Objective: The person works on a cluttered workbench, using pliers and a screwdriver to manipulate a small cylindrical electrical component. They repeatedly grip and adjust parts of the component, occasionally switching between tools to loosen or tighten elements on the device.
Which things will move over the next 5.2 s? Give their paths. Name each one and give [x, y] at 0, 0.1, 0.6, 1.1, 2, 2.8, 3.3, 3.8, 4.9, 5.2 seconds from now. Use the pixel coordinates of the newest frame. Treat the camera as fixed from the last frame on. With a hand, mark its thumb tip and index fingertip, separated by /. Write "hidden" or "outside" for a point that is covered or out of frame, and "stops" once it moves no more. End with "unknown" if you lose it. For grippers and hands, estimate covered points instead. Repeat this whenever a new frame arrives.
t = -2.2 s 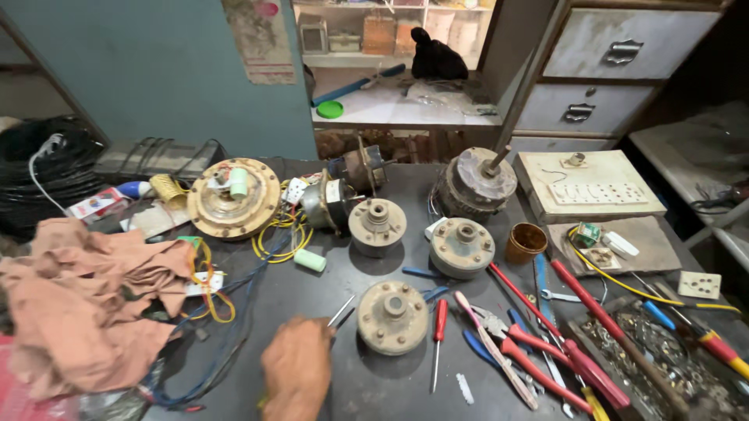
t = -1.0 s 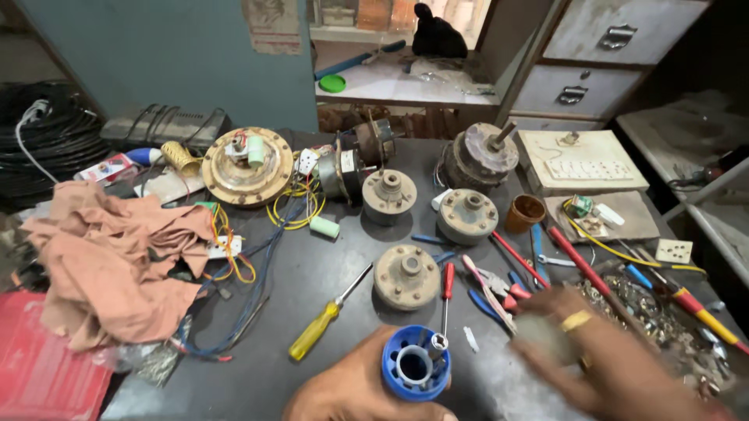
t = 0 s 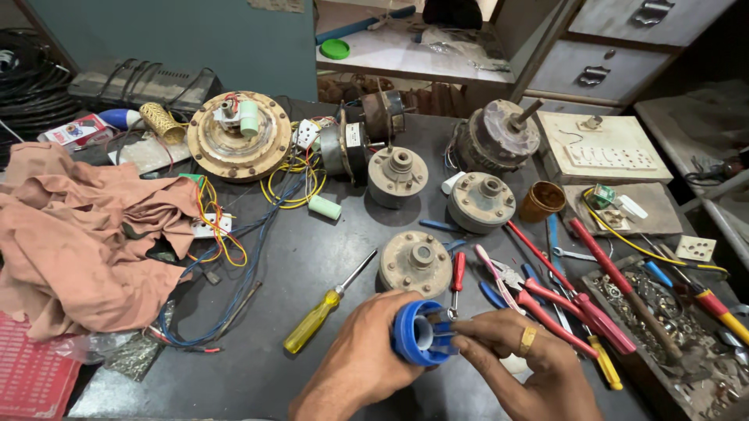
blue plastic screwdriver bit holder: [421, 333] [423, 333] [310, 263] [306, 263] [304, 263] [305, 262] [309, 261] [357, 279] [394, 300] [391, 297]
thin metal screwdriver bit: [445, 332] [447, 332] [484, 280] [444, 270] [446, 270] [450, 271] [449, 268] [509, 257] [428, 291] [404, 287]
left hand: [439, 358]/[423, 324] [441, 361]/[423, 325] [361, 264]/[334, 262] [350, 259]/[319, 256] [347, 258]/[315, 257] [347, 257]/[315, 257] [349, 257]/[318, 256] [390, 291]/[357, 264] [403, 317]/[395, 277] [425, 322]/[397, 278]
right hand: [463, 350]/[458, 326] [468, 343]/[466, 322] [479, 291]/[472, 274] [447, 283]/[452, 269] [440, 277]/[443, 268] [437, 274]/[445, 270] [439, 271]/[441, 265] [503, 256]/[523, 222] [439, 308]/[438, 286] [420, 300]/[421, 273]

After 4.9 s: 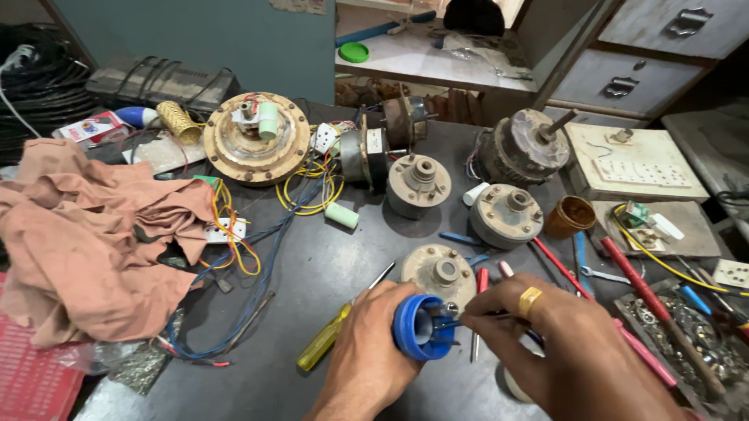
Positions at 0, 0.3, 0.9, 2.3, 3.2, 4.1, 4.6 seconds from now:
blue plastic screwdriver bit holder: [421, 326] [419, 323] [415, 327] [431, 350] [277, 281] [315, 298] [321, 267]
translucent white cap: [517, 381] [523, 382] [531, 383] [462, 339] [278, 254] [393, 290] [349, 283]
thin metal screwdriver bit: [462, 320] [439, 316] hidden hidden hidden hidden hidden
red-handled combination pliers: [576, 338] [576, 338] [576, 338] [576, 338] [572, 312] [517, 370] [519, 358]
left hand: [431, 346]/[423, 301] [457, 353]/[426, 302] [449, 361]/[418, 299] [443, 344]/[439, 313] [314, 278]/[261, 246] [421, 315]/[405, 244] [350, 311]/[344, 248]
right hand: [476, 340]/[474, 315] [456, 332]/[458, 302] [513, 399]/[510, 345] [440, 322]/[464, 304] [567, 339]/[570, 312] [533, 381]/[503, 378] [530, 376]/[500, 377]

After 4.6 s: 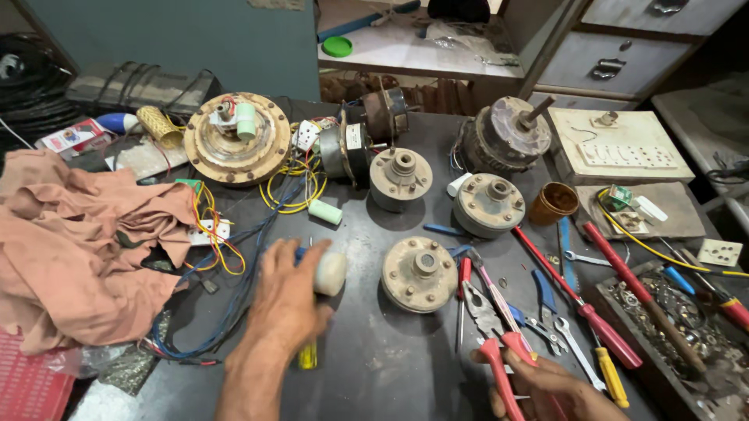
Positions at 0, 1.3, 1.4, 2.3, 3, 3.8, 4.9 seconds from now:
translucent white cap: [329, 274] [287, 231] stops
red-handled combination pliers: [499, 340] [476, 350] [479, 346] [482, 340] [446, 357] [437, 356] [446, 355]
round grey metal horn driver unit: [419, 275] [419, 275] [423, 274] [427, 274] [433, 278] stops
left hand: [333, 302]/[324, 240] [415, 334]/[395, 215] [410, 332]/[402, 227] [416, 323]/[406, 229] [410, 325]/[416, 237] [428, 322]/[415, 237] [426, 323]/[415, 235]
right hand: [512, 358]/[485, 360] [498, 357]/[464, 369] [503, 353]/[472, 367] [495, 335]/[472, 390] [449, 360]/[430, 374] [435, 358]/[397, 388] [420, 369]/[412, 391]

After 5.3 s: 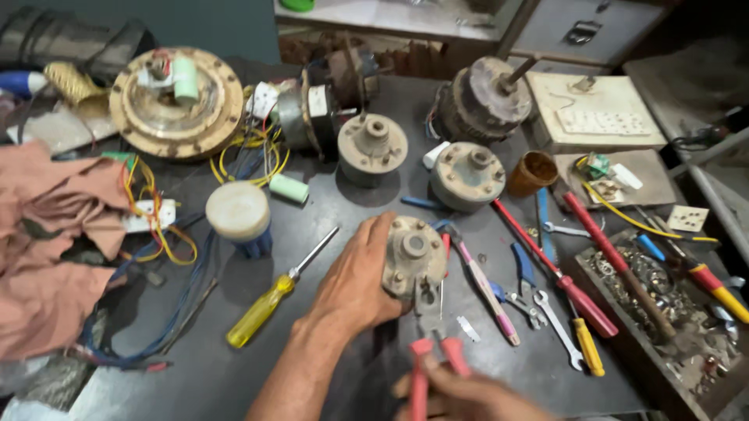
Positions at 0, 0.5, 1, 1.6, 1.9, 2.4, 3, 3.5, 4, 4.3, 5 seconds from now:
red-handled combination pliers: [434, 341] [473, 324] [431, 335] [469, 314] [477, 311] [516, 367] [512, 275] [481, 258] [484, 267] [472, 296] [487, 268]
round grey metal horn driver unit: [411, 256] [413, 256] [410, 253] [409, 249] [412, 249] [408, 249] [409, 250] [410, 250] [410, 249] [408, 241] [410, 248]
left hand: [402, 303]/[388, 212] [405, 307]/[390, 211] [410, 302]/[382, 209] [406, 299]/[380, 205] [409, 299]/[384, 203] [413, 294]/[382, 205] [416, 302]/[385, 203] [417, 302]/[387, 201] [418, 299]/[386, 200] [421, 286]/[379, 202] [424, 294]/[382, 201]
right hand: [431, 357]/[408, 385] [480, 337]/[490, 387] [397, 367]/[403, 382] [474, 345]/[480, 373] [496, 380]/[494, 345] [519, 354]/[513, 342] [541, 295]/[522, 240] [515, 275]/[495, 223] [502, 289]/[492, 245] [486, 342]/[500, 284] [501, 291]/[490, 241]

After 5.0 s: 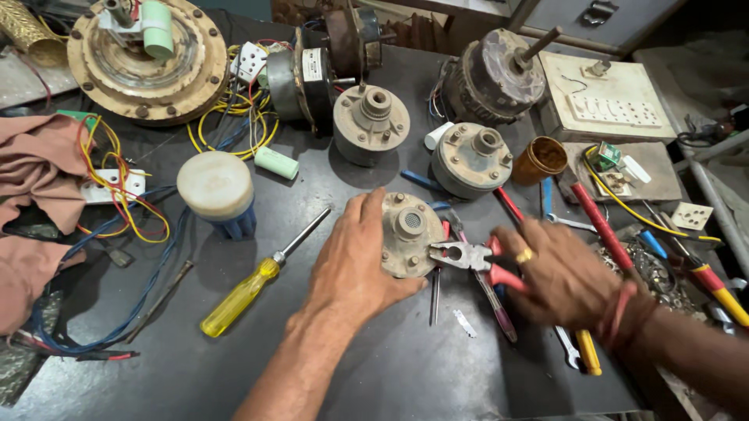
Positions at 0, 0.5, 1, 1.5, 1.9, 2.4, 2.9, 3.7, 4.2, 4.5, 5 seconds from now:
red-handled combination pliers: [489, 260] [483, 283] [481, 288] [530, 280] [525, 270] [525, 270] [525, 270] [525, 270] [525, 270] [525, 270] [528, 263]
right hand: [498, 285]/[489, 232] [490, 326]/[493, 256] [491, 330]/[497, 276] [525, 320]/[560, 276] [443, 261]/[439, 241] [433, 256]/[433, 244] [431, 253]/[436, 246] [520, 315]/[535, 260] [543, 322]/[551, 257] [546, 323]/[557, 255] [548, 317]/[568, 278]

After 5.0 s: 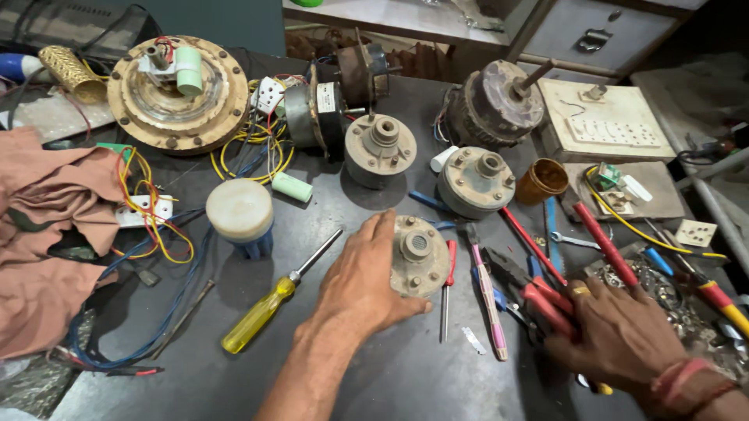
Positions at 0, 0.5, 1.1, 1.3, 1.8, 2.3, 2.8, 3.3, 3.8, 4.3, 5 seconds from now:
red-handled combination pliers: [531, 289] [519, 303] [484, 264] [485, 269] [486, 285] [493, 270] [484, 271] [478, 324] [480, 274] [478, 321] [472, 331]
right hand: [556, 341]/[575, 302] [562, 320]/[528, 271] [538, 276]/[504, 222] [538, 277]/[506, 239] [523, 304]/[475, 254] [537, 285]/[505, 228] [521, 281]/[507, 236] [506, 370]/[514, 305] [518, 293]/[489, 242] [507, 356]/[503, 294] [492, 380]/[499, 305]

